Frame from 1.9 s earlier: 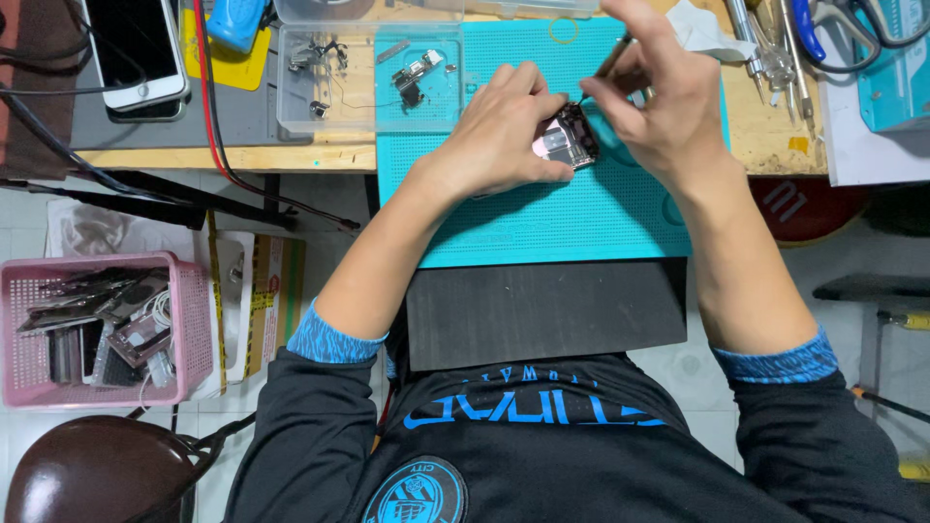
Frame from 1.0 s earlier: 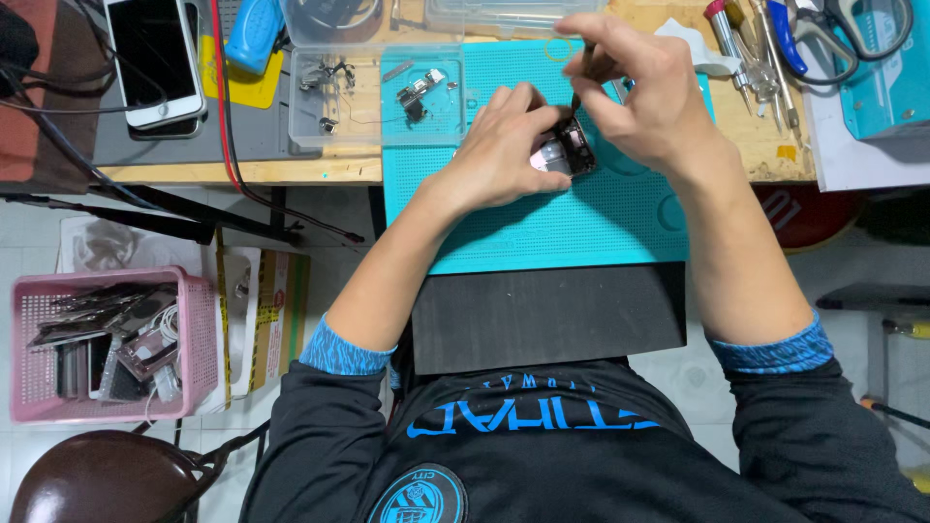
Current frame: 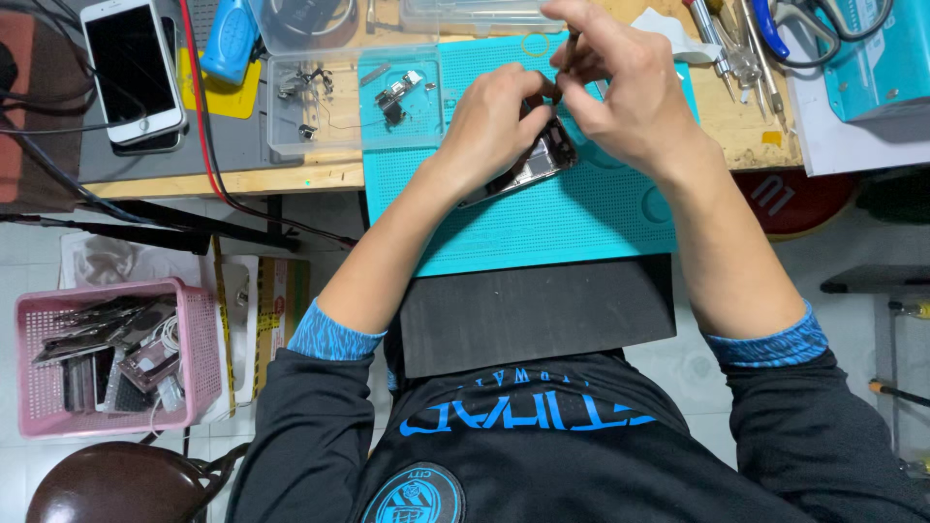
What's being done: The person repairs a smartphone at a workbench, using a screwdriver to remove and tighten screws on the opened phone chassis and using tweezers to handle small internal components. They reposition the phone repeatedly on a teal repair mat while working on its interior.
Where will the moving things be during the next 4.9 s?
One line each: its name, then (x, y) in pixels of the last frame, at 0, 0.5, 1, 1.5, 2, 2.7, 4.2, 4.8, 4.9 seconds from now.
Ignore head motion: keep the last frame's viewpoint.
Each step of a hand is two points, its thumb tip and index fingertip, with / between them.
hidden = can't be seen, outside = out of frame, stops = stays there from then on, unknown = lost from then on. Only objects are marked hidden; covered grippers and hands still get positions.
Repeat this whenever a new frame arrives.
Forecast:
opened pink phone chassis: (520, 163) (523, 161) (522, 161) (521, 155) (521, 154) (519, 155) (525, 131) stops
brass precision screwdriver: (567, 58) (571, 56) (572, 55) (575, 55) (575, 54) (591, 44) (596, 60) (584, 69) (584, 69)
left hand: (546, 110)/(545, 96) (547, 111)/(546, 102) (529, 110)/(538, 98) (537, 115)/(541, 96) (537, 118)/(535, 102) (539, 117)/(536, 95) (563, 157)/(538, 109) stops
right hand: (564, 74)/(556, 9) (565, 76)/(562, 10) (563, 82)/(562, 3) (555, 82)/outside (558, 82)/outside (578, 68)/outside (580, 81)/(603, 7) (569, 86)/(591, 10) (570, 86)/(590, 13)

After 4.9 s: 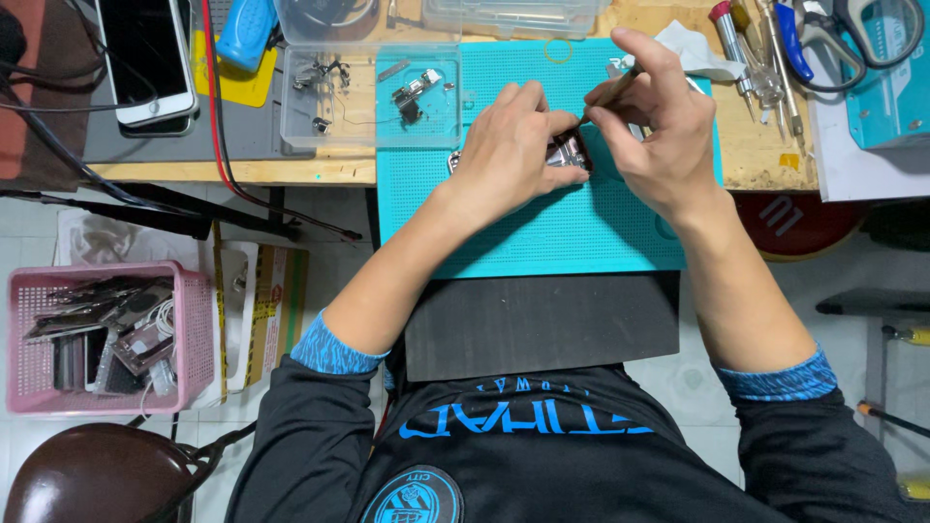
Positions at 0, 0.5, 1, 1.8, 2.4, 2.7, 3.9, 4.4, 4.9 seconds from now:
brass precision screwdriver: (610, 96) (595, 97) (588, 108) (595, 94) (591, 100) (597, 100) stops
left hand: (580, 180)/(575, 123) (577, 182)/(567, 131) (575, 189)/(560, 141) (569, 188)/(556, 132) stops
right hand: (594, 110)/(621, 41) (579, 112)/(598, 46) (581, 107)/(583, 55) (583, 102)/(588, 48) (590, 108)/(589, 46) (580, 118)/(596, 46) (578, 119)/(599, 37) stops

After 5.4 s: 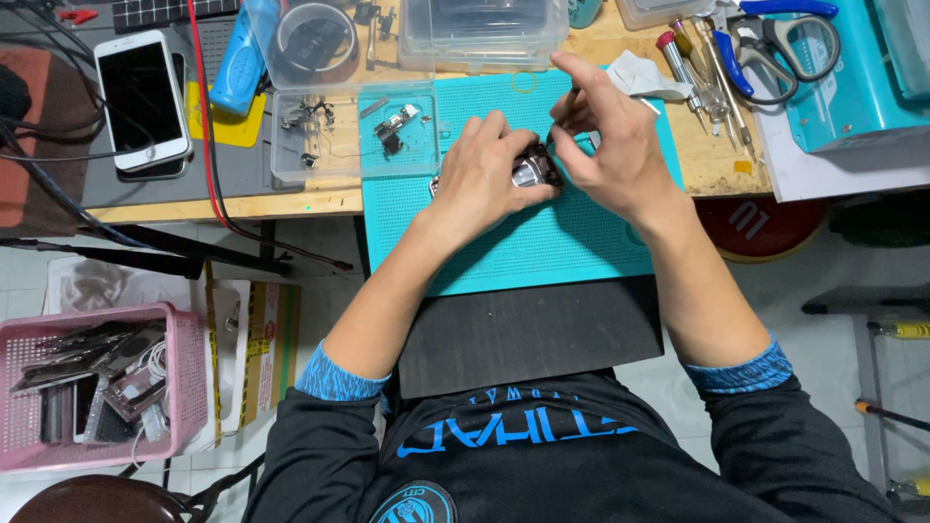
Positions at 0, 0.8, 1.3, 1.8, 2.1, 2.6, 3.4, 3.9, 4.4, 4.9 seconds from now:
opened pink phone chassis: (514, 173) (512, 174) (497, 178) (472, 169) (472, 169) (507, 161) (508, 160) (509, 171) stops
brass precision screwdriver: (564, 112) (562, 111) (538, 72) (419, 41) (547, 55) (577, 85) (551, 89) (544, 98) stops
left hand: (546, 198)/(531, 143) (547, 196)/(528, 134) (489, 146)/(477, 117) (335, 107)/(326, 109) (397, 106)/(375, 90) (540, 197)/(520, 132) (539, 198)/(520, 137) (539, 206)/(525, 135) stops
right hand: (553, 130)/(560, 54) (547, 133)/(558, 51) (526, 101)/(563, 3) (423, 61)/outside (538, 76)/(560, 9) (565, 99)/(596, 34) (534, 100)/(541, 41) (541, 110)/(533, 56) (542, 113)/(539, 54) (539, 114)/(539, 50)

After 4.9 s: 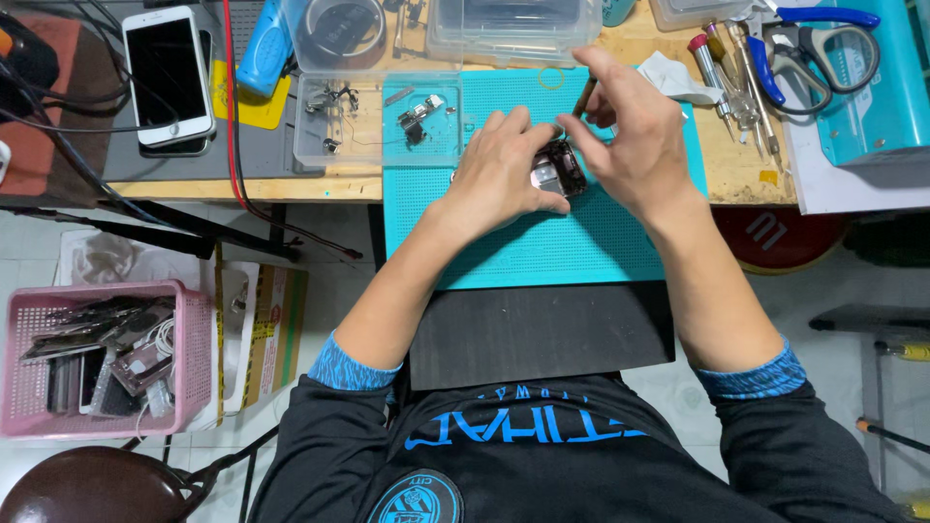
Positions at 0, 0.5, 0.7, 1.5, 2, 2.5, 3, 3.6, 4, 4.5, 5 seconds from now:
opened pink phone chassis: (533, 174) (533, 173) (532, 173) (530, 174) (525, 169) (525, 180) (525, 180) (543, 177) (531, 192) (550, 191) (545, 192)
brass precision screwdriver: (581, 102) (581, 100) (582, 99) (583, 99) (595, 91) (583, 61) (657, 82) (630, 95) (598, 135) stops
curved metal tweezers: (630, 157) (630, 157) (630, 157) (630, 157) (630, 157) (630, 157) hidden hidden hidden (656, 137) (623, 170)
left hand: (560, 215)/(552, 135) (560, 214)/(550, 138) (560, 214)/(552, 137) (560, 212)/(555, 128) (566, 203)/(547, 112) (492, 123)/(491, 121) (499, 129)/(494, 112) (556, 162)/(554, 133) (549, 171)/(542, 143) (563, 187)/(556, 138) (561, 225)/(567, 140)
right hand: (570, 117)/(577, 52) (568, 121)/(576, 52) (567, 122)/(580, 48) (572, 121)/(584, 48) (574, 114)/(605, 38) (555, 94)/(609, 14) (638, 100)/(650, 70) (620, 105)/(626, 98) (603, 141)/(614, 127) (651, 144)/(659, 130) (610, 179)/(608, 156)

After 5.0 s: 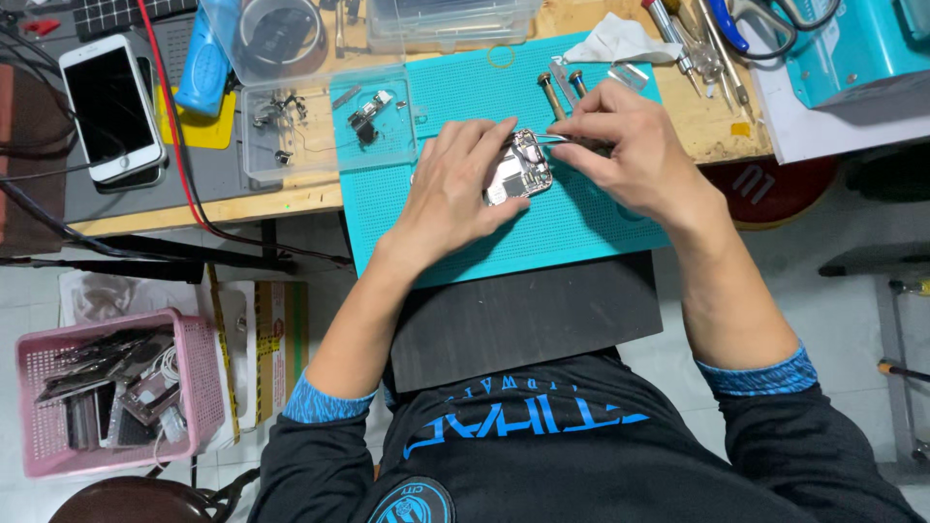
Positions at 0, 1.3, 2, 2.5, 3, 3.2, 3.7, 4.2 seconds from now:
opened pink phone chassis: (497, 174) (485, 172) (496, 173) (501, 165) (493, 168) (489, 162) (492, 148) (482, 154)
curved metal tweezers: (570, 141) (549, 150) (578, 141) (580, 136) (563, 153) (556, 146) (558, 124) (552, 137)
left hand: (521, 206)/(511, 116) (530, 195)/(513, 117) (541, 195)/(529, 138) (546, 192)/(530, 109) (539, 193)/(518, 114) (535, 188)/(518, 112) (540, 171)/(525, 93) (531, 179)/(511, 102)
right hand: (564, 152)/(558, 127) (549, 158)/(548, 140) (572, 155)/(572, 133) (573, 149)/(573, 133) (557, 157)/(559, 144) (552, 151)/(554, 138) (553, 132)/(555, 119) (552, 141)/(552, 129)

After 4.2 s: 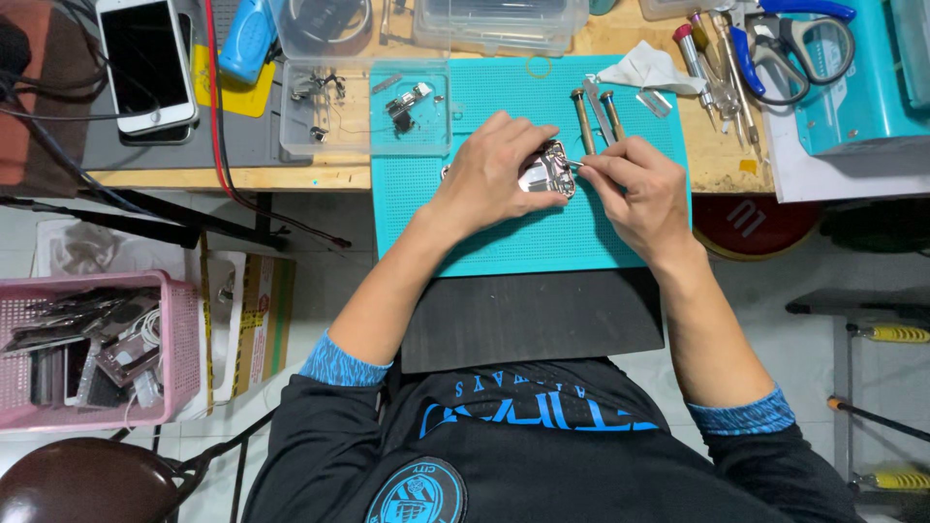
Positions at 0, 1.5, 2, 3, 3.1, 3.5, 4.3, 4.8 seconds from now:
left hand: (560, 203)/(553, 131) (559, 208)/(546, 162) (561, 206)/(547, 162) (559, 202)/(549, 153) (559, 204)/(548, 156) stops
right hand: (583, 171)/(586, 160) (585, 181)/(590, 165) (588, 176)/(595, 160) (598, 168)/(602, 145) (595, 172)/(601, 149) (597, 169)/(603, 149) (589, 171)/(591, 156) (586, 175)/(589, 160)

